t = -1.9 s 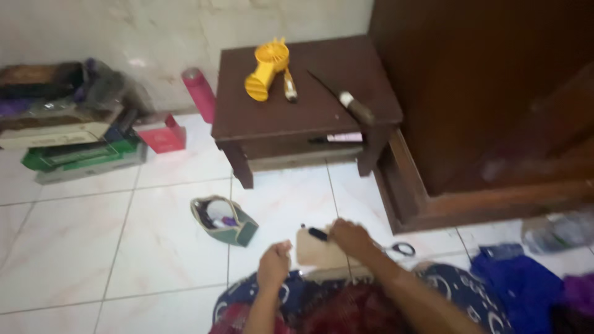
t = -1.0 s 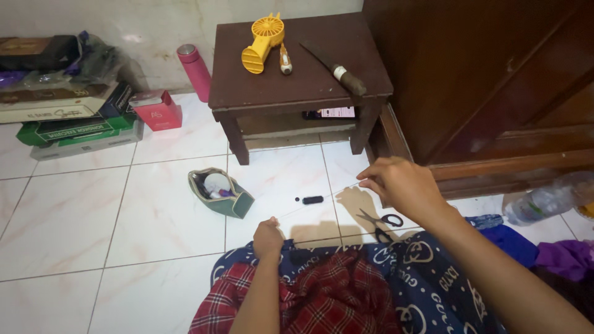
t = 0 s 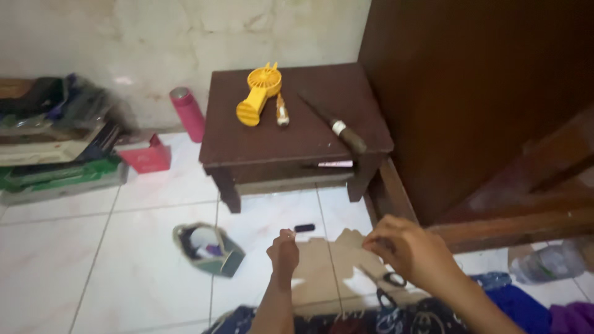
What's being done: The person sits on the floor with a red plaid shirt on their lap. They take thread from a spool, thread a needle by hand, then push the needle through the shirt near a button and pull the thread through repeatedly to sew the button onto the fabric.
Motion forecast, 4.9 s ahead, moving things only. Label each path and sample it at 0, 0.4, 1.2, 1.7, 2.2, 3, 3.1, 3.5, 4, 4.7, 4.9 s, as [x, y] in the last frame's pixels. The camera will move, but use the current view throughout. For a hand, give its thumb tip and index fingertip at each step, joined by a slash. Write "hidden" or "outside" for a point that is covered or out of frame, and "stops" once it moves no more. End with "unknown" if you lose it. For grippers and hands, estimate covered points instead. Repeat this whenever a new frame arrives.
black thread spool: [304, 227] [304, 227] [304, 227] [304, 227] hidden hidden hidden hidden [332, 248] [332, 256] [332, 259]
sewing needle with thread: [362, 246] [377, 229] [395, 244] [400, 248] [373, 225] hidden hidden hidden [239, 243] [239, 216] [252, 211]
left hand: [293, 225]/[292, 226] [307, 225]/[308, 226] [311, 237]/[310, 234] [313, 238]/[309, 232] [368, 230]/[372, 220] [317, 239]/[316, 244] [312, 242]/[311, 246] [283, 247]/[282, 254] [235, 251]/[245, 259] [234, 227]/[249, 231] [247, 220]/[261, 224]
right hand: [368, 248]/[368, 243] [379, 234]/[384, 225] [401, 248]/[409, 243] [417, 259]/[414, 249] [379, 245]/[380, 229] [361, 187]/[352, 176] [339, 200]/[343, 193] [327, 197]/[331, 190] [331, 239]/[322, 243] [322, 256]/[319, 255] [324, 263]/[316, 250]

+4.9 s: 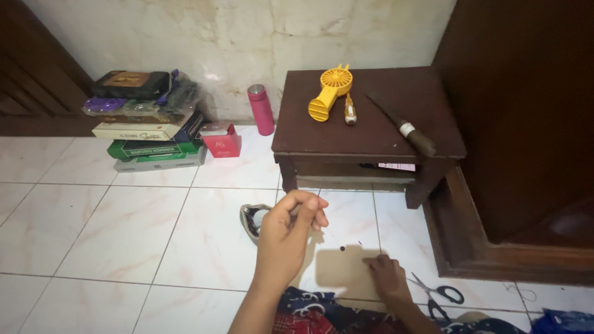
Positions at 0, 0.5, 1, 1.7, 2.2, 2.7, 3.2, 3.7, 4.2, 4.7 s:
black thread spool: [384, 269] [389, 298] stops
black-handled scissors: [433, 295] [429, 288] [433, 284] [429, 294] [382, 265] [380, 269] [376, 271] [376, 278] [370, 289] [358, 292]
sewing needle with thread: [318, 194] [340, 178] [348, 166] [344, 161] [338, 159] [333, 160] [328, 163] [321, 165] [305, 161] [280, 158]
left hand: [313, 200]/[325, 208] [333, 188]/[342, 194] [342, 173]/[353, 179] [337, 169]/[348, 176] [331, 172]/[342, 177] [327, 172]/[339, 178] [323, 174]/[335, 179] [315, 175]/[327, 181] [299, 169]/[313, 172] [275, 164]/[290, 169]
right hand: [370, 268]/[363, 254] [425, 289]/[439, 276] [424, 289]/[440, 276] [444, 279]/[395, 295] [409, 247]/[357, 267] [406, 256]/[375, 280] [396, 260]/[374, 286] [392, 263]/[378, 291] [391, 273]/[358, 313] [365, 285]/[355, 312]

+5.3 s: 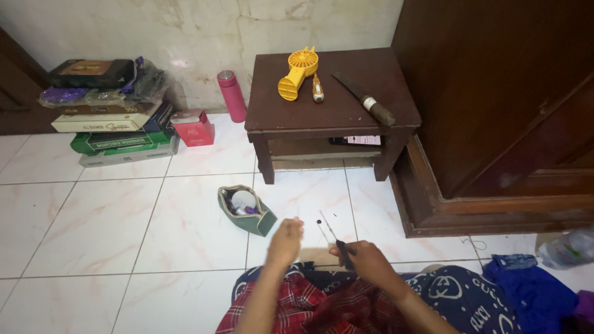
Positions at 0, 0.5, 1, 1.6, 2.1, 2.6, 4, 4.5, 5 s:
black thread spool: [351, 239] [351, 239] [351, 239] [351, 239] [351, 239] [351, 239] [351, 239] [351, 239] [327, 208]
black-handled scissors: [339, 245] [338, 248] [335, 254] [324, 249] [326, 247] [321, 254] [330, 256] [390, 230] [387, 238]
sewing needle with thread: [297, 216] [324, 218] [319, 214] [313, 218] [305, 218] [304, 216] [291, 218] [267, 232] [249, 268]
left hand: [299, 219]/[303, 225] [323, 224]/[325, 229] [317, 222]/[321, 228] [311, 225]/[316, 231] [304, 226]/[308, 228] [301, 223]/[308, 227] [290, 226]/[299, 231] [267, 240]/[277, 248] [238, 273]/[247, 276]
right hand: [330, 250]/[335, 259] [332, 255]/[345, 269] [352, 246]/[330, 278] [338, 241]/[328, 267] [345, 247]/[325, 274] [341, 247]/[312, 286] [333, 266]/[316, 272] [376, 244]/[381, 233] [347, 230]/[343, 224]

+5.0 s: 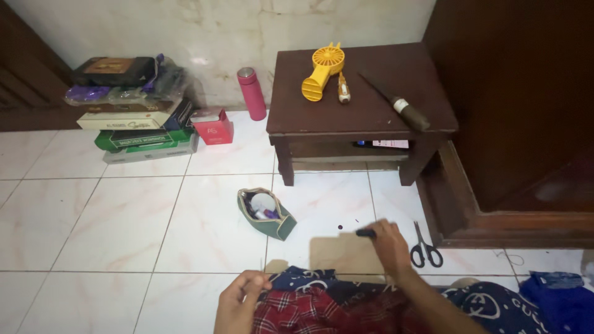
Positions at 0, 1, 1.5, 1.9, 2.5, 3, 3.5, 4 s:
black thread spool: [367, 233] [374, 290] [393, 288] [357, 231] [337, 222] [358, 241] [353, 255] [392, 279]
sewing needle with thread: [270, 272] [349, 214] [352, 252] hidden hidden hidden hidden hidden
left hand: [259, 277]/[267, 280] [344, 223]/[349, 206] [347, 250]/[347, 240] [333, 223]/[344, 220] [319, 222]/[332, 222] [346, 239]/[347, 228] [343, 248]/[345, 232] [367, 279]/[369, 268]
right hand: [369, 234]/[365, 228] [375, 231]/[383, 203] [370, 246]/[365, 215] [363, 237]/[349, 203] [422, 211]/[414, 201] [414, 244]/[401, 221] [381, 237]/[371, 234] [374, 220]/[366, 214]

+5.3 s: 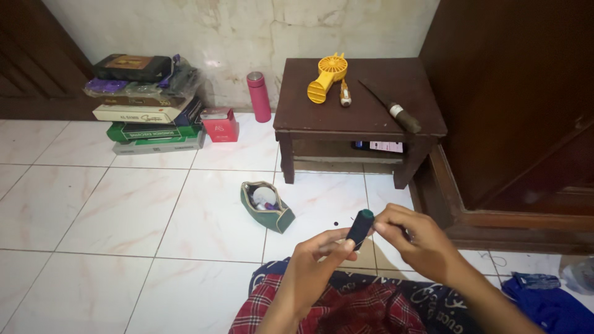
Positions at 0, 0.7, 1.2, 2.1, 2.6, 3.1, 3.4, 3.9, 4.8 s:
black thread spool: [359, 229] [345, 188] [295, 242] [292, 240] stops
sewing needle with thread: hidden hidden hidden [323, 235] [377, 227] [398, 225] [402, 216] [387, 149] [423, 107]
left hand: [350, 243]/[355, 236] [274, 269]/[264, 253] [197, 306]/[181, 300] [316, 237]/[300, 215] [364, 250]/[370, 240] [343, 295]/[341, 260] [118, 218]/[135, 203] [331, 162]/[333, 140] [434, 92]/[419, 88]
right hand: [378, 226]/[374, 229] [355, 179]/[344, 175] [288, 230]/[296, 225] [348, 234]/[326, 219] [390, 209]/[382, 213] [426, 186]/[416, 183] [430, 187]/[421, 180] [411, 160]/[400, 151] [421, 131]/[397, 144]

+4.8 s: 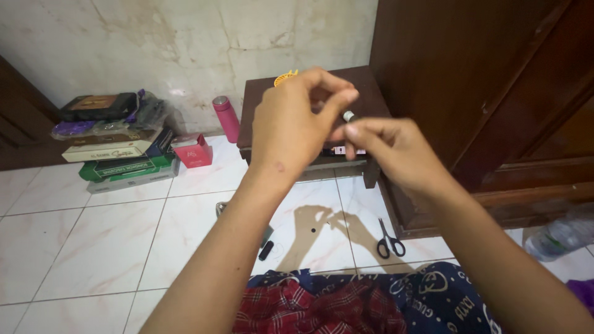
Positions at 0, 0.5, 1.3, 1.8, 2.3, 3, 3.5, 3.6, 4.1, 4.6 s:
sewing needle with thread: [349, 111] [264, 40] [293, 135] [329, 181] [322, 207] [353, 204] [355, 215] [354, 220] [335, 218] [348, 224]
left hand: [351, 98]/[341, 96] [263, 34]/[260, 34] [275, 113]/[274, 113] [186, 257]/[191, 254] [199, 271]/[188, 264] [346, 216]/[351, 214] [344, 224]/[347, 218] [341, 228]/[346, 220] [328, 225]/[329, 222] [338, 227]/[339, 221]
right hand: [351, 132]/[338, 146] [377, 247]/[381, 252] [321, 152]/[312, 157] [350, 177]/[346, 174] [345, 203]/[336, 194] [372, 202]/[356, 189] [396, 211]/[385, 211] [377, 242]/[365, 236] [341, 211]/[336, 210] [371, 257]/[364, 253]

